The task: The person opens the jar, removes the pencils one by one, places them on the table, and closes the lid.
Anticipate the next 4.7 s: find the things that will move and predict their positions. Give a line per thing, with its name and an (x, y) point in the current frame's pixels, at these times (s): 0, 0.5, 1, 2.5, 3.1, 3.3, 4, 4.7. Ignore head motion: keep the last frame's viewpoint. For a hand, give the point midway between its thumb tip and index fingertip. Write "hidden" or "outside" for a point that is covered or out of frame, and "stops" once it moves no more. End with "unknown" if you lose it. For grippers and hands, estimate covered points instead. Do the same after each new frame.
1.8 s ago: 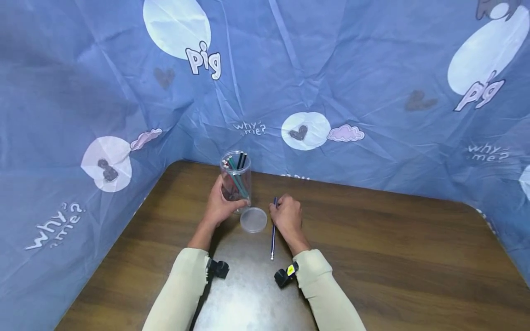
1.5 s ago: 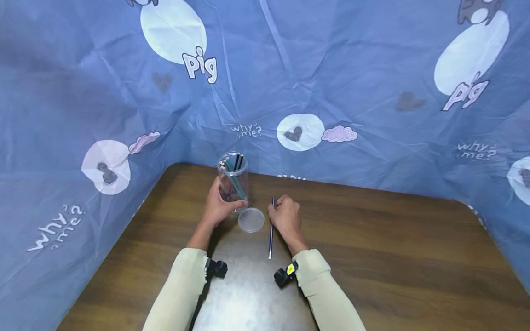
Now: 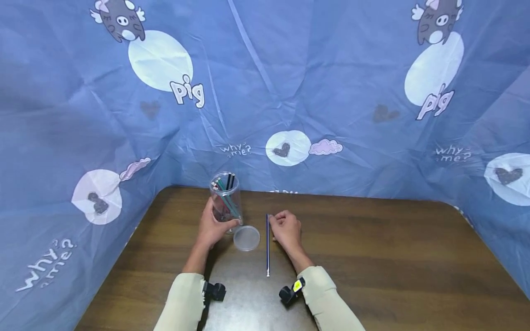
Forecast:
right hand: (269, 215) (269, 215) (268, 214) (236, 177) (234, 177) (233, 177) stops

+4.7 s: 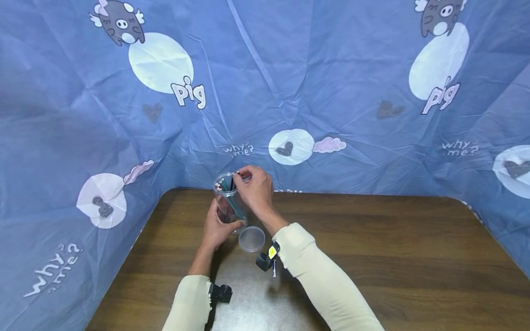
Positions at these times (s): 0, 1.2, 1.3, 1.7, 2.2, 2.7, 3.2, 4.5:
black and silver striped pencil: (233, 187) (237, 180) (237, 179) (239, 175) (245, 166) (256, 157) (270, 158) (288, 201)
right hand: (235, 173) (244, 157) (244, 155) (248, 153) (260, 147) (274, 141) (290, 142) (295, 169)

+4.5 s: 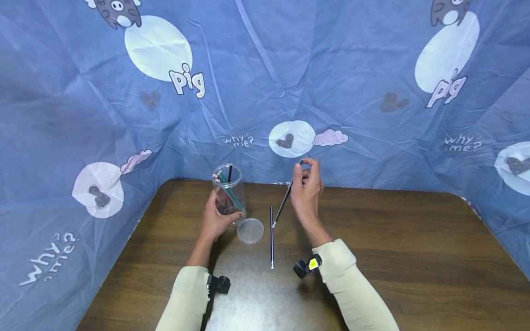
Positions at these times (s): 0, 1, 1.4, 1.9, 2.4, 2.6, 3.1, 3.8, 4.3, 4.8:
black and silver striped pencil: (287, 195) (290, 226) (288, 233) (287, 234) (290, 235) (289, 234) (290, 234) (283, 244) stops
right hand: (296, 163) (284, 190) (281, 202) (280, 208) (281, 209) (281, 209) (279, 207) (257, 191) (237, 169) (232, 170)

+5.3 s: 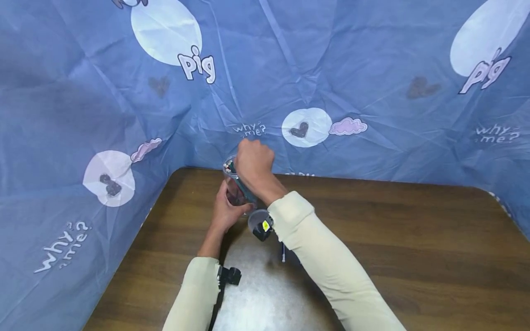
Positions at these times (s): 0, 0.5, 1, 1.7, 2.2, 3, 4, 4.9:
black patterned pencil: hidden hidden (240, 167) (243, 168) (244, 166) (247, 156) (273, 150) (308, 197)
right hand: (241, 157) (241, 160) (243, 155) (241, 143) (242, 140) (247, 127) (277, 124) (310, 165)

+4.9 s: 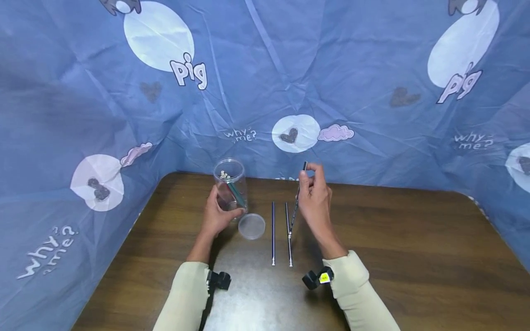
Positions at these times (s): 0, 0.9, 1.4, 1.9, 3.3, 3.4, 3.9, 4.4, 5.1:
black patterned pencil: (297, 200) (305, 221) (302, 231) (304, 233) (303, 233) (303, 234) (303, 234) (303, 234) (300, 213)
right hand: (299, 169) (302, 189) (297, 202) (297, 206) (297, 208) (297, 208) (296, 206) (296, 206) (282, 195)

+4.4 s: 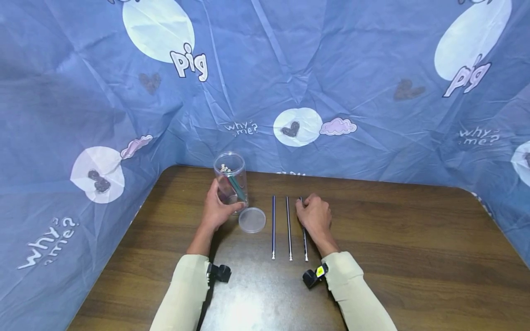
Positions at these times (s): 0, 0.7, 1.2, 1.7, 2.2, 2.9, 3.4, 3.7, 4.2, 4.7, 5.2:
black patterned pencil: (304, 229) (300, 207) stops
green pencil: hidden hidden hidden hidden hidden hidden hidden (232, 181) (230, 172) stops
right hand: (297, 201) (283, 190) (254, 189) (232, 171) (228, 173) (226, 172) (224, 169) (225, 161) (225, 151) (226, 146) (227, 146)

